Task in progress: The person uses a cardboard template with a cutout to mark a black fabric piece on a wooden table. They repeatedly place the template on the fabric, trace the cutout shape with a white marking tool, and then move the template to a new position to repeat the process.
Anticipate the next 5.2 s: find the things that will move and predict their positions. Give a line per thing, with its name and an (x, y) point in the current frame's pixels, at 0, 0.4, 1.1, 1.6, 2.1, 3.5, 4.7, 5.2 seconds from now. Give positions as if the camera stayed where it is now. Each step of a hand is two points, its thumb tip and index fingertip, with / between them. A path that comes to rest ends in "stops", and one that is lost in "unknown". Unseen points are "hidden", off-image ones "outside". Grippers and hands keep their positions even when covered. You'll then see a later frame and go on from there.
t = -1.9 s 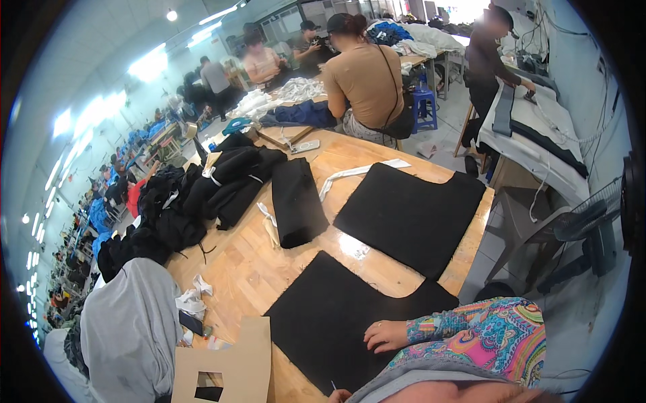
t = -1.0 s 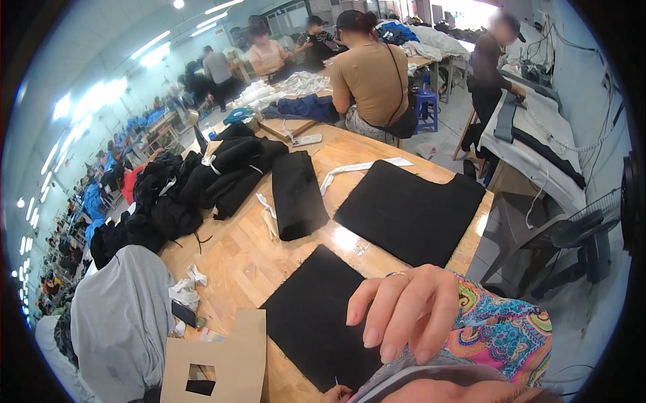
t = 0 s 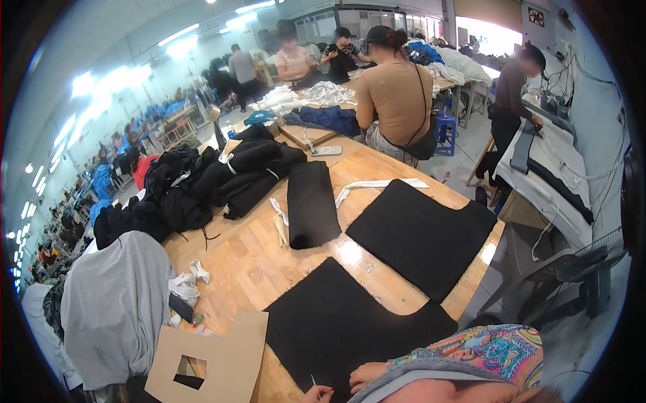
thin white marking pen with blue tip: (315, 384) (321, 397) (318, 394) (315, 394) (293, 392) (357, 218) (439, 304) (375, 329)
black fabric panel: (343, 324) (343, 324) (343, 339) (348, 330) (355, 328) (412, 157) (421, 239) (422, 223)
left hand: (329, 391)/(330, 388) outside outside/(331, 402) outside/(327, 402) (294, 384)/(297, 385) (366, 195)/(365, 197) (439, 304)/(441, 299) (385, 323)/(381, 321)
right hand: (354, 389)/(354, 387) (361, 401)/(356, 395) (346, 397)/(345, 395) (345, 396)/(341, 394) (377, 358)/(367, 353) (475, 111)/(471, 108) (498, 219)/(493, 216) (370, 253)/(367, 234)

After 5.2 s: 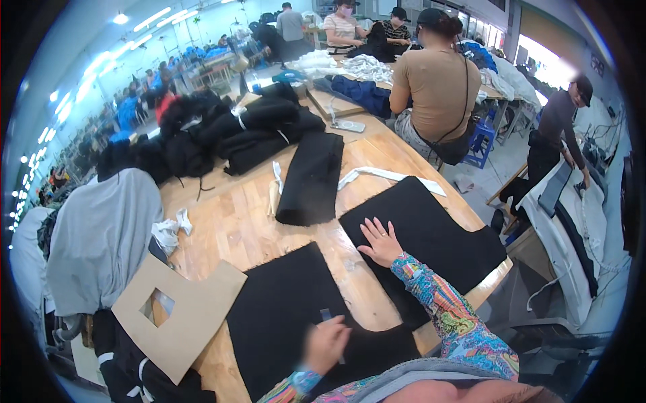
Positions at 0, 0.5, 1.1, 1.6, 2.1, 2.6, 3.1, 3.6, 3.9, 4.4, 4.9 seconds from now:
cardboard template with pocket cutout: (182, 310) (182, 310) (182, 310) (182, 310) (182, 306) (186, 301) (136, 298) (213, 283) (327, 326) (316, 324) (316, 326)
thin white marking pen with blue tip: (334, 334) (300, 357) (265, 377) (252, 385) (211, 384) (160, 375) (104, 355) (153, 388) (252, 363) stops
left hand: (347, 331)/(343, 328) (215, 365)/(193, 359) (291, 386)/(278, 380) (257, 387)/(254, 383) (154, 349)/(151, 355) (152, 331)/(149, 334) (110, 343)/(111, 350) (154, 374)/(152, 388) (258, 355)/(255, 361) stops
right hand: (359, 249)/(363, 227) (311, 293)/(310, 267) (310, 331)/(306, 309) (277, 385)/(262, 367) (275, 390)/(258, 381) (276, 390)/(260, 380) (271, 394)/(254, 377) (393, 248)/(379, 233) (394, 281)/(383, 283) (262, 312)/(250, 283) (255, 318)/(244, 288)

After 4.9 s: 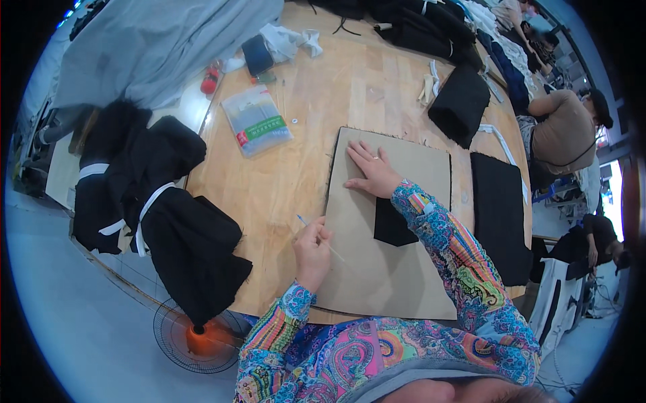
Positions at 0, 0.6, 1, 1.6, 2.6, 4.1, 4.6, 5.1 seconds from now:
cardboard template with pocket cutout: (389, 230) (387, 230) (383, 229) (382, 227) (373, 228) (374, 227) (378, 228) (367, 232)
thin white marking pen with blue tip: (319, 237) (305, 280) (297, 293) (292, 292) (333, 230) (390, 193) (370, 191) (343, 189)
left hand: (327, 234)/(325, 233) (319, 280)/(312, 280) (313, 291)/(304, 294) (311, 292)/(301, 297) (343, 230)/(339, 223) (403, 195)/(399, 192) (393, 193)/(390, 190) (359, 187)/(355, 188)
right hand: (345, 187)/(349, 149) (345, 186)/(349, 147) (345, 182)/(349, 143) (341, 183)/(345, 145) (330, 189)/(334, 149) (408, 232)/(410, 196) (409, 229)/(411, 197) (410, 236)/(411, 198)

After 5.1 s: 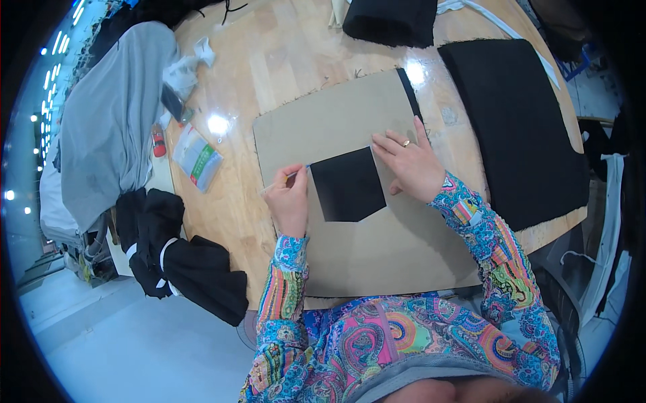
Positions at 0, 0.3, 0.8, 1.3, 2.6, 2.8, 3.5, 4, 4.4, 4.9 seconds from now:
thin white marking pen with blue tip: (285, 179) (289, 178) (285, 179) (297, 210) (298, 190) (304, 223) (291, 186) (291, 178) (302, 201) (308, 231)
left hand: (301, 169)/(300, 169) (305, 168)/(301, 167) (302, 168)/(300, 168) (313, 199)/(309, 195) (308, 180)/(306, 176) (318, 212)/(316, 207) (303, 182)/(300, 177) (303, 168)/(301, 166) (313, 192)/(311, 188) (324, 223)/(322, 219)

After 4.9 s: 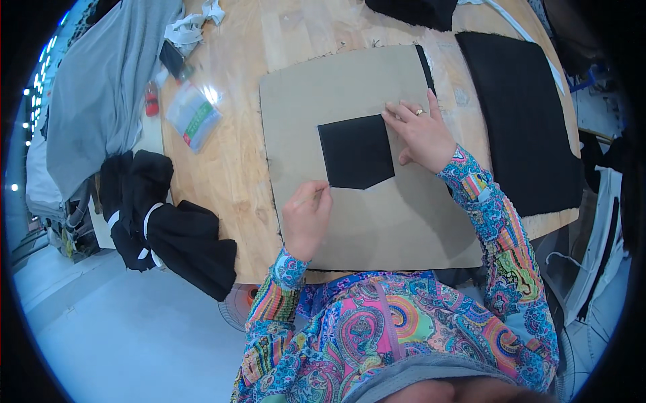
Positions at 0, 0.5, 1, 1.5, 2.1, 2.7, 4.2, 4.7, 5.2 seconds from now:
thin white marking pen with blue tip: (310, 197) (342, 201) (310, 199) (363, 195) (374, 193) (346, 205) (377, 188) (362, 147) (347, 133)
left hand: (328, 189)/(325, 185) (356, 197)/(354, 191) (324, 193)/(322, 187) (372, 191)/(371, 185) (382, 188)/(382, 182) (354, 200)/(354, 192) (386, 174)/(388, 165) (372, 141)/(371, 135) (357, 122)/(355, 118)

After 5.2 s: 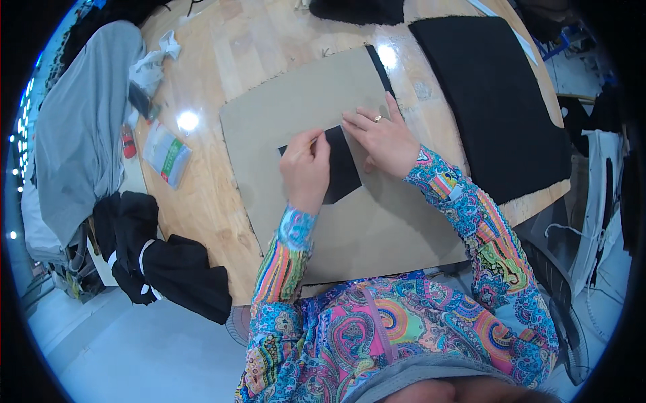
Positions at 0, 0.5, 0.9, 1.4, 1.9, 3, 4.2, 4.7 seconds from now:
cardboard template with pocket cutout: (333, 175) (332, 178) (336, 174) (225, 219) (183, 210) (178, 213) stops
thin white marking pen with blue tip: (312, 147) (253, 232) (250, 236) (152, 298) (167, 277) (264, 254) hidden (484, 139)
black fabric panel: (341, 171) (341, 171) (341, 171) (341, 171) (341, 171) (347, 180) outside (498, 84)
left hand: (321, 135)/(319, 131) (254, 220)/(253, 216) (256, 220)/(251, 220) (161, 281)/(164, 297) (162, 269)/(163, 271) (281, 252)/(275, 254) unknown
right hand: (375, 164)/(351, 122) (372, 147)/(385, 99) (384, 119)/(399, 86) (409, 153)/(421, 120) (378, 268)/(361, 246) (390, 240)/(376, 226) unknown

